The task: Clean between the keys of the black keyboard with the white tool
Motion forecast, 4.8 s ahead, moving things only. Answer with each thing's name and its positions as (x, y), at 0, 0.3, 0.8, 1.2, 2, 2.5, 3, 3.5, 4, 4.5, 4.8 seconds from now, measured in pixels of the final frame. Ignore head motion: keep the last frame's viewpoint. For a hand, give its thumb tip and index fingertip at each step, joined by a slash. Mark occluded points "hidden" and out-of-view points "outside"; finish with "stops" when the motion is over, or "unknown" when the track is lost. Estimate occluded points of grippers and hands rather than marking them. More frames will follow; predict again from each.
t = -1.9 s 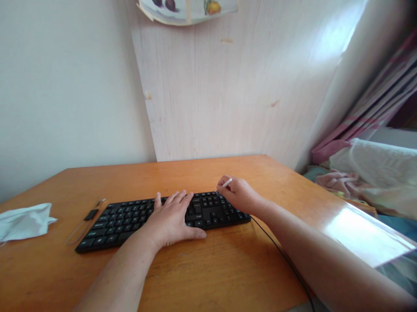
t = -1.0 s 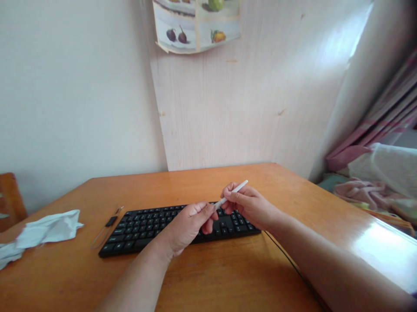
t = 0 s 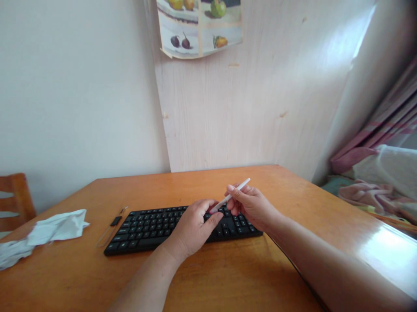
white cleaning brush with pink bristles: (230, 196) (228, 197) (230, 196) (236, 188) (239, 192) (239, 196) (240, 202) (237, 203) (235, 197) (246, 187) (244, 190)
left hand: (221, 214)/(219, 212) (220, 211)/(218, 215) (217, 206)/(215, 221) (213, 204)/(211, 220) (221, 225)/(212, 219) (222, 230)/(212, 217) (222, 231)/(212, 217) (221, 210)/(226, 218) (225, 211)/(222, 231) (212, 200)/(210, 221) (212, 201)/(209, 222)
right hand: (229, 187)/(227, 198) (228, 191)/(226, 197) (229, 188)/(227, 198) (236, 181)/(235, 190) (234, 195)/(238, 199) (237, 202)/(243, 208) (239, 209)/(246, 214) (231, 197)/(236, 202) (230, 192)/(233, 199) (242, 184)/(246, 189) (240, 192)/(243, 197)

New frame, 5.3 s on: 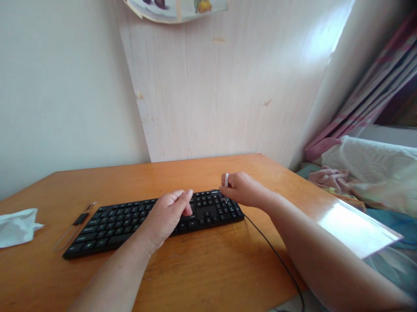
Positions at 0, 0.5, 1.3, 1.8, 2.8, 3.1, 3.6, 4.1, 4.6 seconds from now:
white cleaning brush with pink bristles: (226, 183) (227, 192) (220, 192) (220, 184) (229, 180) (230, 184) (231, 193) (229, 192) (221, 186)
left hand: (192, 191)/(189, 212) (192, 191)/(189, 212) (209, 202)/(215, 215) (206, 202)/(204, 223) (194, 192)/(191, 215) (194, 192)/(190, 215) (195, 193)/(191, 215) (199, 196)/(198, 208) (211, 205)/(213, 221)
right hand: (224, 189)/(230, 193) (227, 198)/(233, 202) (213, 189)/(218, 194) (219, 174)/(223, 180) (226, 183)/(231, 187) (229, 190)/(236, 194) (232, 198)/(239, 202) (222, 191)/(230, 195) (214, 184)/(218, 189)

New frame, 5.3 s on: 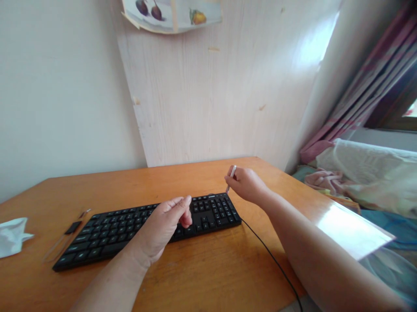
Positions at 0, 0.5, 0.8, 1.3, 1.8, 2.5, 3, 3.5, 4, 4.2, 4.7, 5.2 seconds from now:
white cleaning brush with pink bristles: (231, 179) (232, 184) (234, 190) (236, 203) (217, 194) (216, 200) (216, 207) (226, 203) (236, 196) (234, 186) (220, 186) (222, 196)
left hand: (190, 197)/(188, 220) (191, 197)/(188, 220) (191, 198)/(188, 221) (193, 198)/(189, 221) (211, 215)/(214, 228) (185, 194)/(184, 215) stops
right hand: (229, 179)/(231, 184) (231, 187)/(234, 191) (233, 193)/(238, 198) (232, 202)/(240, 206) (210, 196)/(213, 200) (210, 199)/(216, 201) (213, 212)/(215, 210) (229, 207)/(231, 210) (238, 199)/(243, 205) (232, 189)/(236, 193) (218, 190)/(220, 192) (222, 202)/(224, 206)

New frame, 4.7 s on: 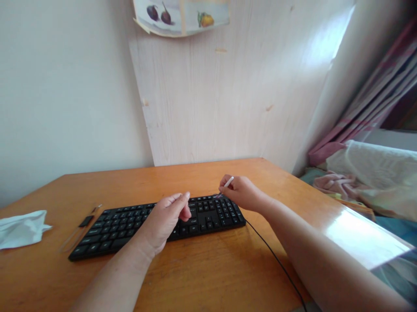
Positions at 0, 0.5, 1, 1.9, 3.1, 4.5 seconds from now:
white cleaning brush with pink bristles: (225, 186) (227, 196) (229, 202) (224, 190) (221, 188) (237, 190)
left hand: (190, 193)/(188, 215) (191, 194)/(188, 215) (194, 195)/(191, 217) (199, 202)/(185, 222) (207, 204)/(203, 226) (113, 189)/(116, 191)
right hand: (223, 190)/(225, 193) (226, 203)/(228, 207) (225, 204)/(229, 208) (218, 194)/(222, 200) (222, 178)/(227, 186) (230, 193)/(232, 183)

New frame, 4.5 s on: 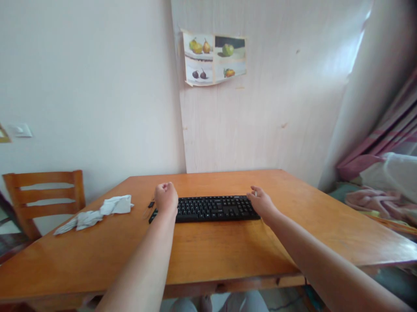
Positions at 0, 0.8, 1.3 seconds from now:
left hand: (170, 184)/(170, 186) (160, 202)/(162, 209) (152, 205)/(159, 210)

